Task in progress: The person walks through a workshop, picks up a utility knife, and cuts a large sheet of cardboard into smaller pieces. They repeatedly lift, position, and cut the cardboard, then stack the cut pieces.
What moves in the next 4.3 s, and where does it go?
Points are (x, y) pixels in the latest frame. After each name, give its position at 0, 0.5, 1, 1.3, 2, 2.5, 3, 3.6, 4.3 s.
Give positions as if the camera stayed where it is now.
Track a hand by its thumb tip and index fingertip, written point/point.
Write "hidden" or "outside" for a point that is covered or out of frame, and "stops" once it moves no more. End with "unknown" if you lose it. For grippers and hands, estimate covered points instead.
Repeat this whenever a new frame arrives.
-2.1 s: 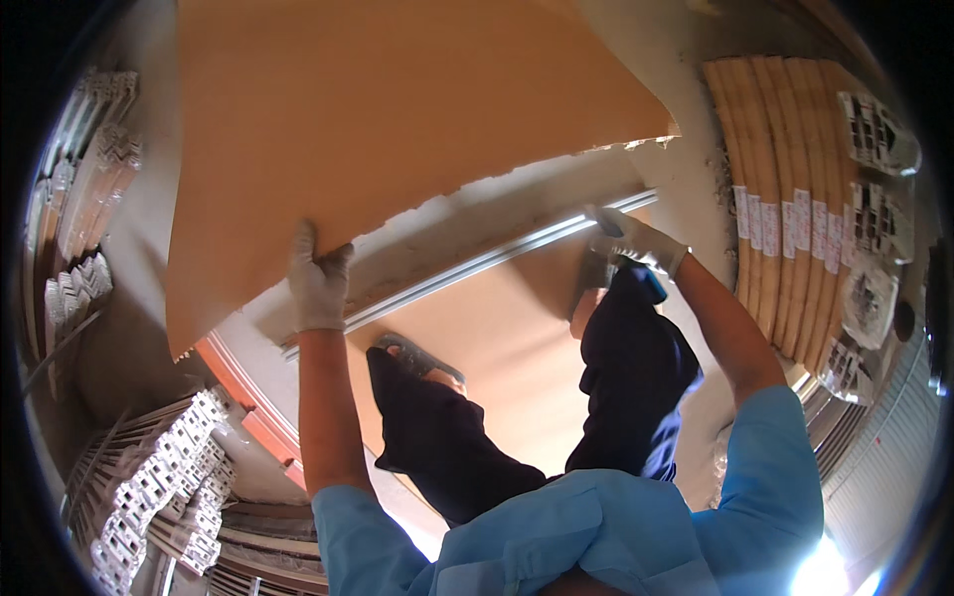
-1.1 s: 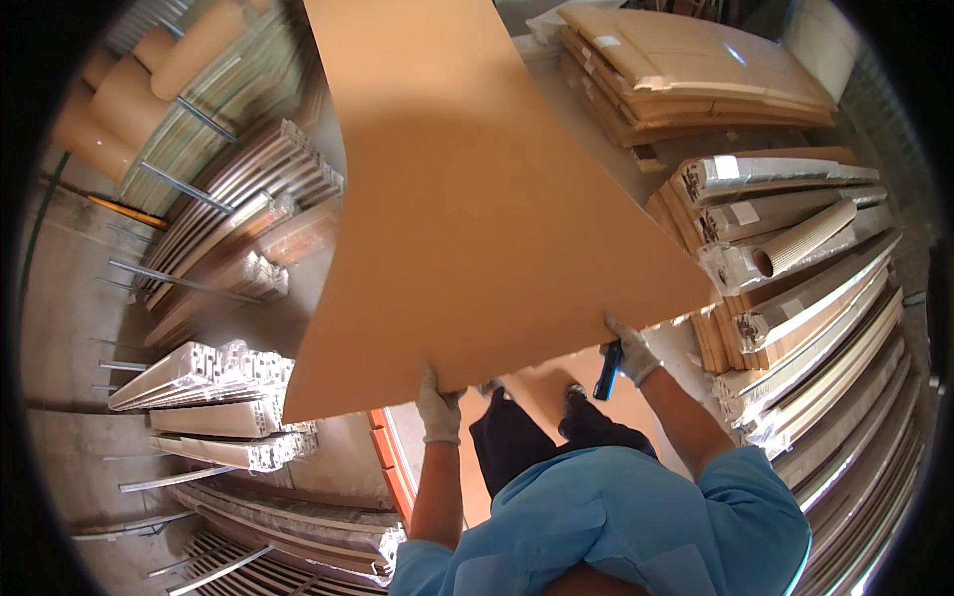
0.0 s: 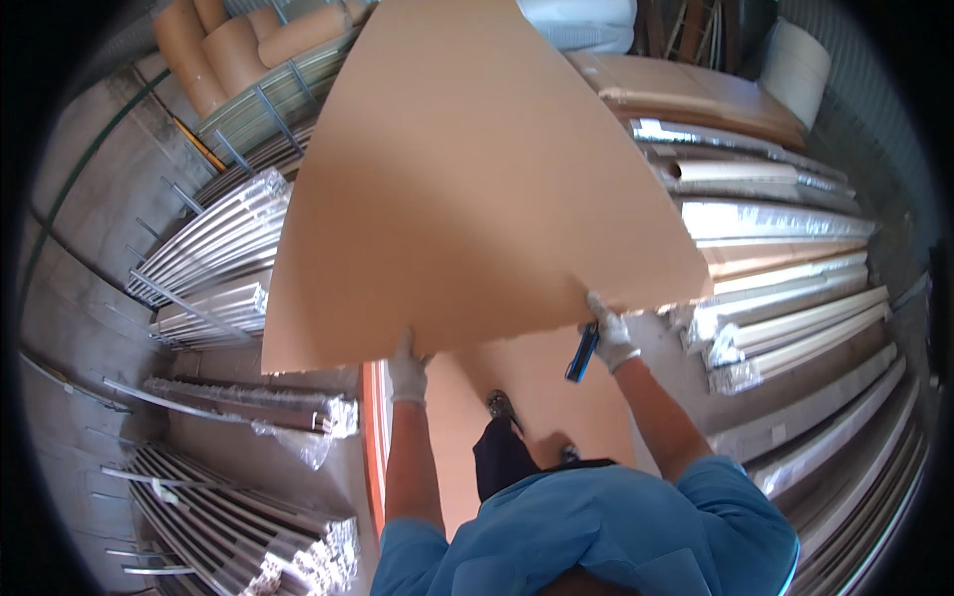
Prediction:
long brown cardboard sheet: (470, 179) (490, 290) (506, 428) (523, 501) (542, 592) outside outside outside outside
blue and black utility knife: (583, 352) (609, 517) outside outside outside outside outside outside outside
left hand: (405, 328)/(407, 321) (421, 496)/(425, 480) outside outside outside outside outside outside outside
right hand: (593, 293)/(588, 300) (625, 470)/(620, 470) outside outside outside outside outside outside outside

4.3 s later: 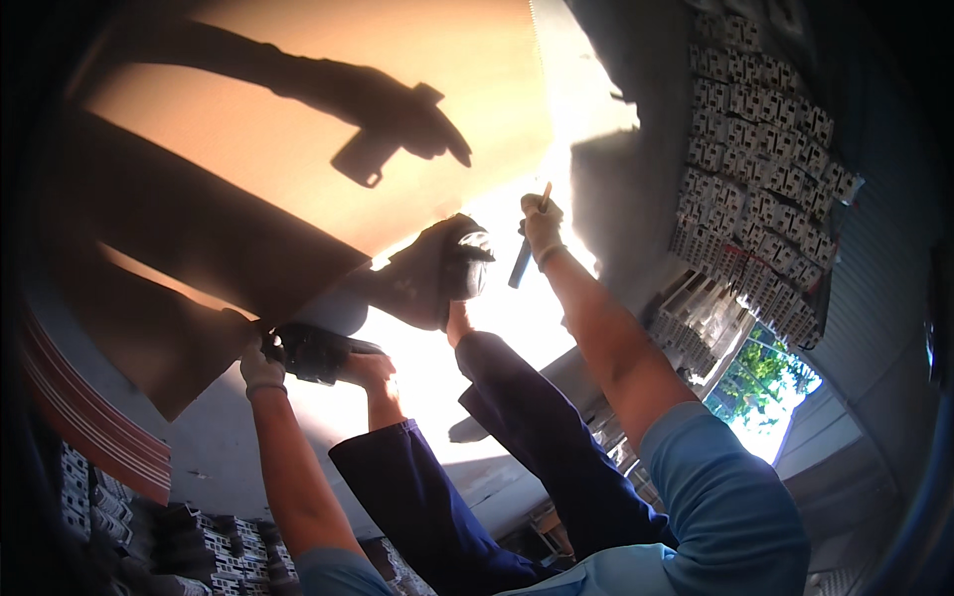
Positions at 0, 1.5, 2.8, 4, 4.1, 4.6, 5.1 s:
blue and black utility knife: (528, 246) (573, 211) (864, 219) hidden hidden hidden hidden
left hand: (254, 330)/(253, 325) (251, 377)/(260, 384) unknown
right hand: (522, 196)/(522, 199) (541, 177)/(563, 167) (866, 133)/(854, 136) unknown

